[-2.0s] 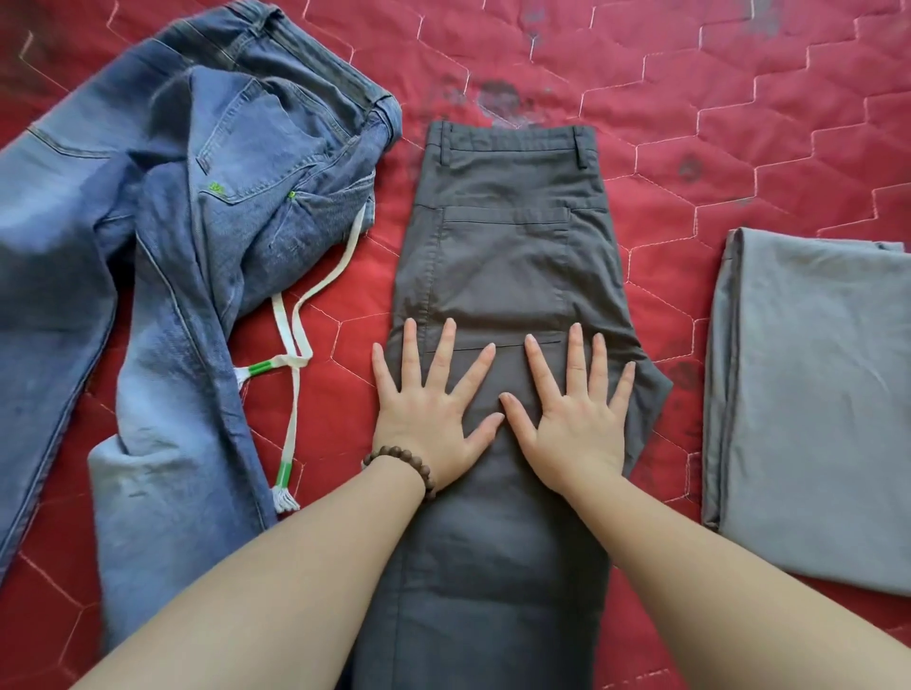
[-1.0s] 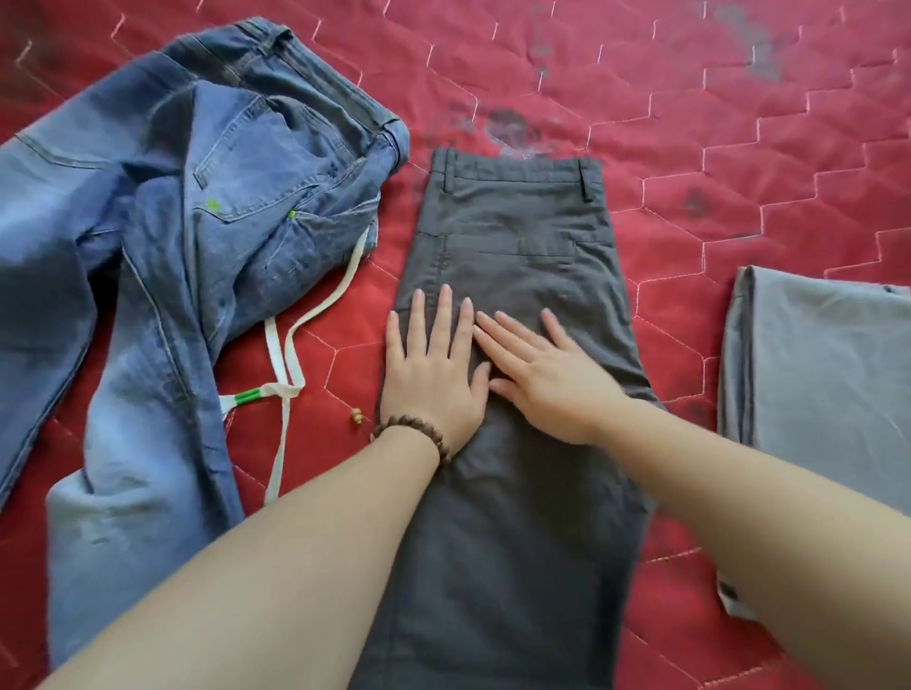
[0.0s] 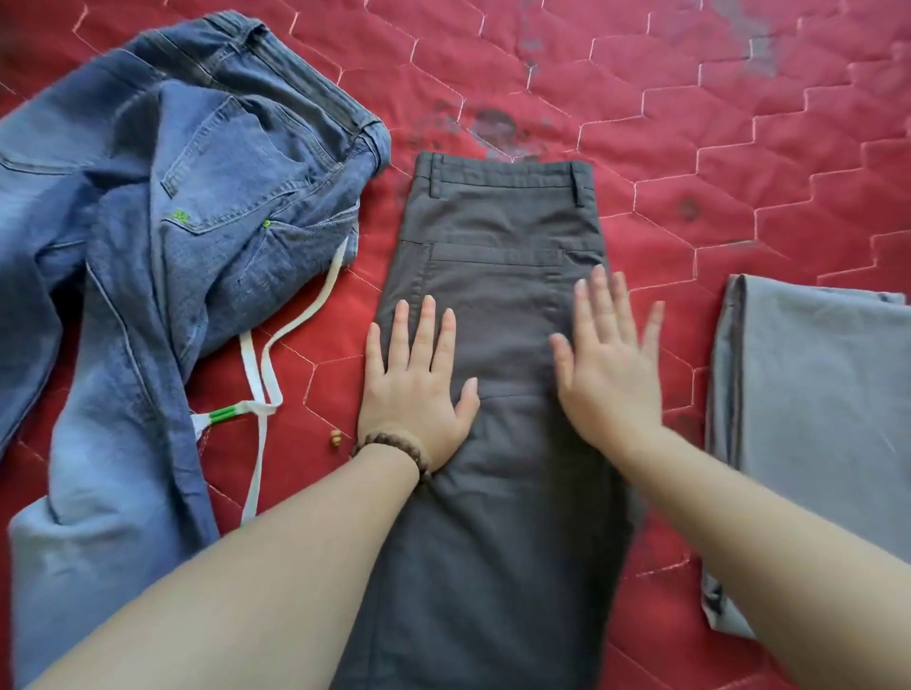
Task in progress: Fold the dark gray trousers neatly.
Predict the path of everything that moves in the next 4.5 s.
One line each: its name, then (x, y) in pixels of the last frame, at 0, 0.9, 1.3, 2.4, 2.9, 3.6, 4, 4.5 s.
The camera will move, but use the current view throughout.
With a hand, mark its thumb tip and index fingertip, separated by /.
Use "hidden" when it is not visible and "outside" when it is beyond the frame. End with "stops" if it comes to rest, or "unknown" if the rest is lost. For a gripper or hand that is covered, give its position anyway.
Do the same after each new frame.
dark gray trousers: (505, 455) (505, 455) (505, 455) (466, 585) (479, 616) (482, 472) (482, 482) (486, 492)
left hand: (466, 380)/(442, 317) outside/(466, 654) outside outside outside outside (375, 689)/(363, 641) (388, 643)/(381, 655)
right hand: (561, 332)/(589, 284) outside outside outside outside outside outside (548, 686)/outside

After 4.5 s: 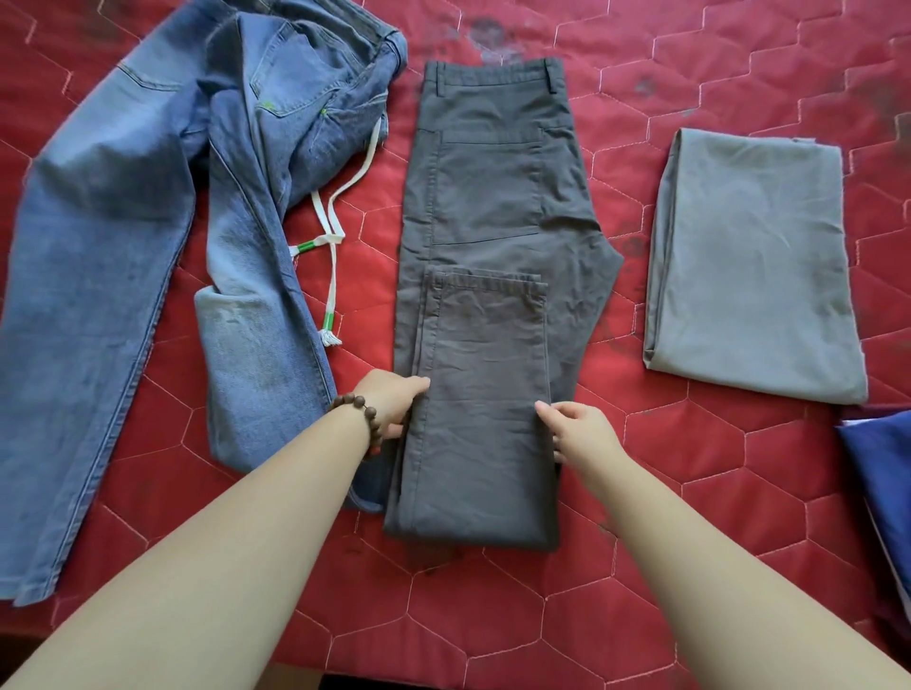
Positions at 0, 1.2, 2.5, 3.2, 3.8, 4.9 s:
dark gray trousers: (491, 306) (493, 310) (493, 310) (494, 308) (491, 241) (487, 205)
left hand: (428, 382)/(424, 397) (466, 476)/(469, 431) (376, 350)/(435, 323) (396, 377)/(456, 362) (430, 260)/(439, 279) (487, 277)/(482, 231)
right hand: (534, 403)/(530, 421) (488, 481)/(488, 438) (561, 370)/(533, 326) (570, 407)/(509, 389) (542, 279)/(544, 291) (493, 259)/(491, 223)

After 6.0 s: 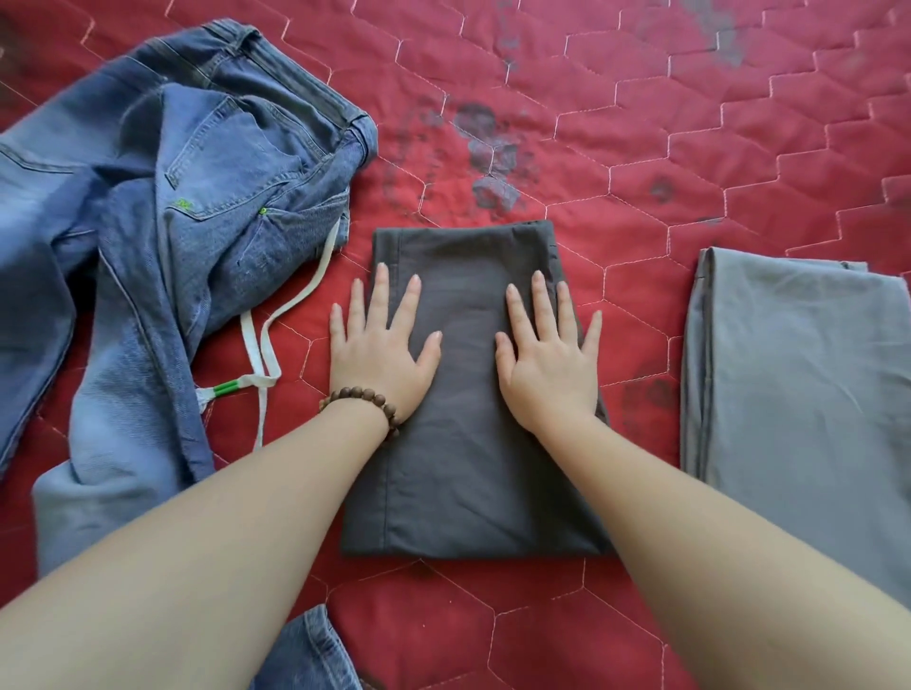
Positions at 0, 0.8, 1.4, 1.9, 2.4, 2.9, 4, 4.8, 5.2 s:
dark gray trousers: (470, 391) (491, 419) (446, 418) stops
folded light gray trousers: (809, 405) (809, 405) (809, 405) (815, 434) (840, 469) (570, 489) (589, 470) (786, 510) (786, 510)
left hand: (435, 335)/(414, 278) (453, 568)/(449, 501) (760, 547)/(751, 469) (765, 476)/(750, 417) (753, 528)/(773, 437) (505, 572)/(513, 474) (534, 555)/(510, 455) (783, 517)/(794, 440) (774, 432)/(733, 379)
right hand: (504, 334)/(517, 286) (596, 533)/(613, 472) (866, 548)/outside (878, 504)/(908, 432) outside (664, 594)/(646, 504) (685, 545)/(709, 464) (819, 552)/(827, 490) (829, 466)/(834, 427)

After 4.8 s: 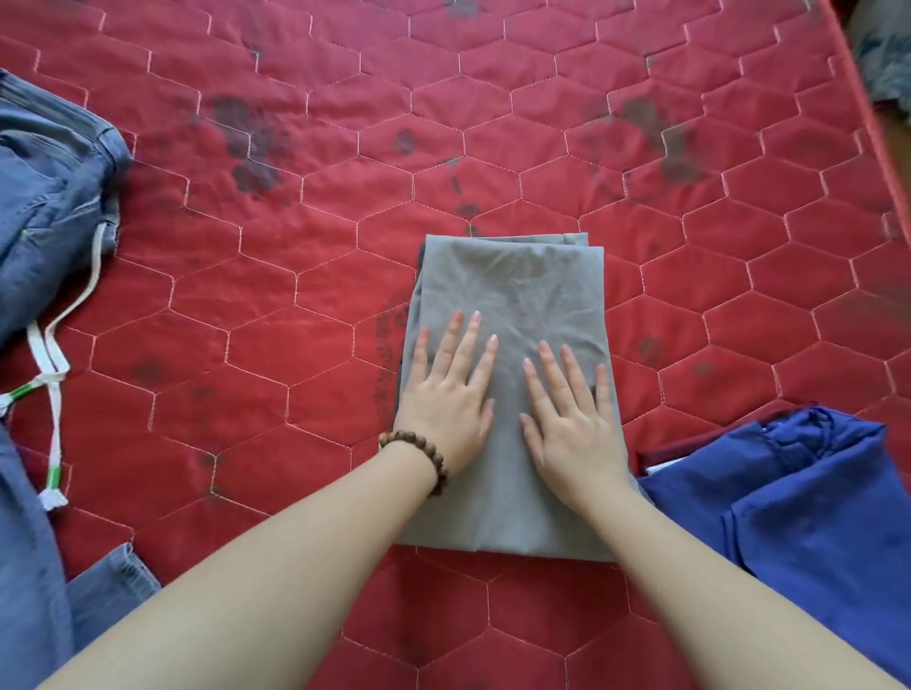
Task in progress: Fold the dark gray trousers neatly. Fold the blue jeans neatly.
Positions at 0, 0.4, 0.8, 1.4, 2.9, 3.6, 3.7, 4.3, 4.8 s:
blue jeans with white drawstring: (43, 242) (43, 242) (43, 242) (43, 242) (43, 242) (43, 242) (43, 242) (43, 242) (14, 303)
left hand: (492, 393)/(490, 330) (485, 328)/(460, 292) (503, 299)/(492, 246) (463, 486)/(457, 422) unknown
right hand: (526, 414)/(532, 364) (539, 345)/(546, 314) (513, 297)/(518, 253) (542, 490)/(559, 437) unknown

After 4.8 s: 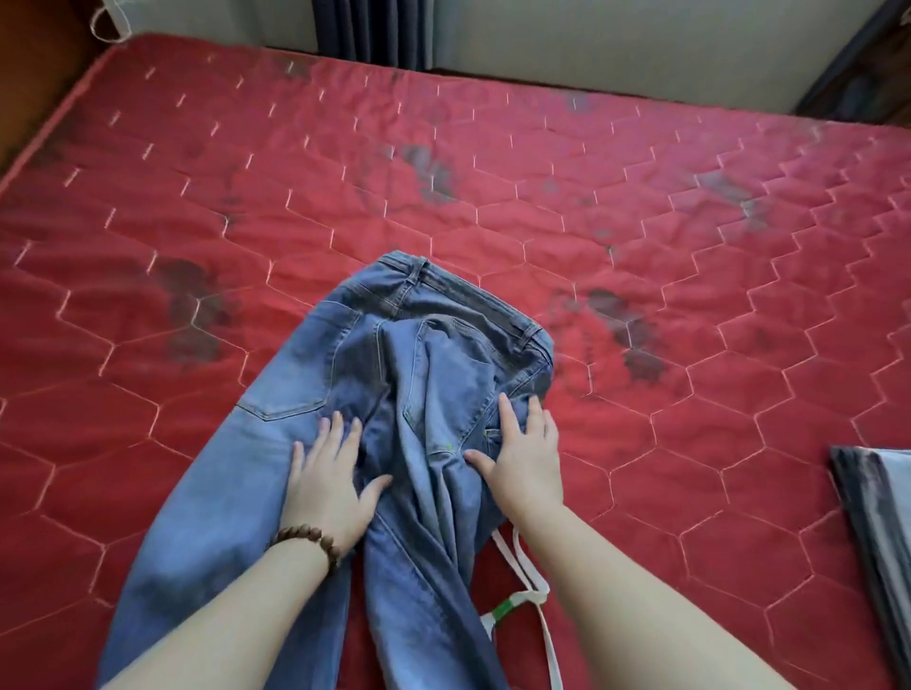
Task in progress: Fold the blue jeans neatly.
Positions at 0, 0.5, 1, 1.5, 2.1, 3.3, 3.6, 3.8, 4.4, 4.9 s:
blue jeans with white drawstring: (399, 477) (373, 612) (355, 658) outside hidden hidden hidden hidden hidden hidden
left hand: (387, 466)/(352, 411) (355, 643)/(349, 564) outside/(427, 564) outside unknown
right hand: (467, 444)/(507, 389) (465, 633)/(492, 563) (541, 590)/(580, 536) unknown

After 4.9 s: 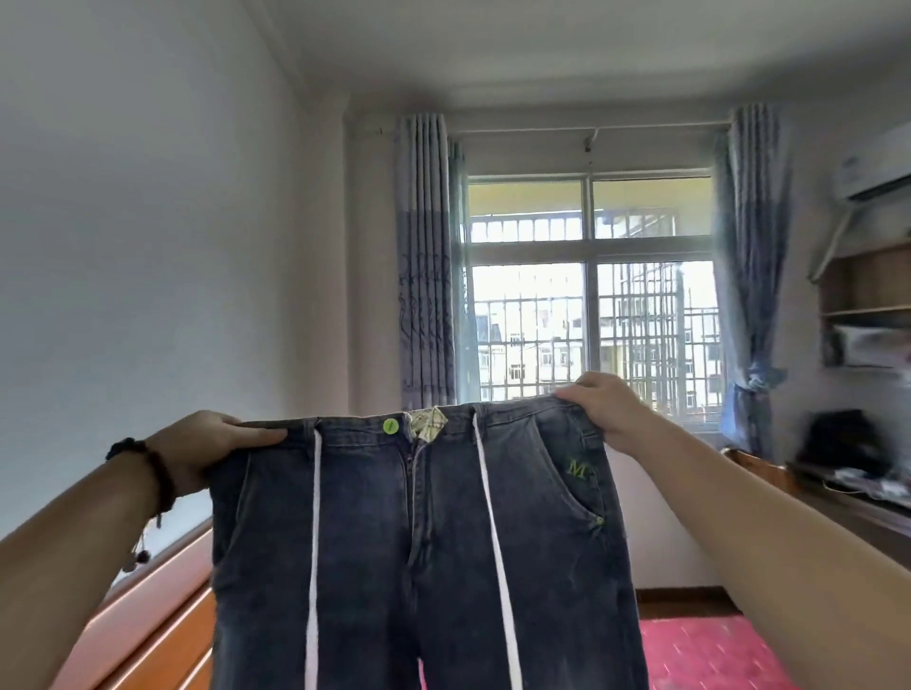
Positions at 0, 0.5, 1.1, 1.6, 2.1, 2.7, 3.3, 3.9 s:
blue jeans with white drawstring: (424, 576) (457, 577) (457, 583) (426, 582) (414, 584) (368, 610) (345, 605) (318, 606)
left hand: (288, 438)/(275, 454) (426, 406)/(431, 414) (417, 435)/(425, 395) (400, 421)/(387, 418) (384, 415)/(390, 407) (316, 472)/(314, 468) (327, 581)/(326, 562) (289, 574)/(264, 592)
right hand: (553, 394)/(565, 399) (468, 407)/(488, 412) (415, 422)/(411, 376) (410, 401)/(420, 389) (389, 419)/(380, 394) (331, 433)/(318, 413) (335, 410)/(320, 399) (380, 421)/(363, 385)

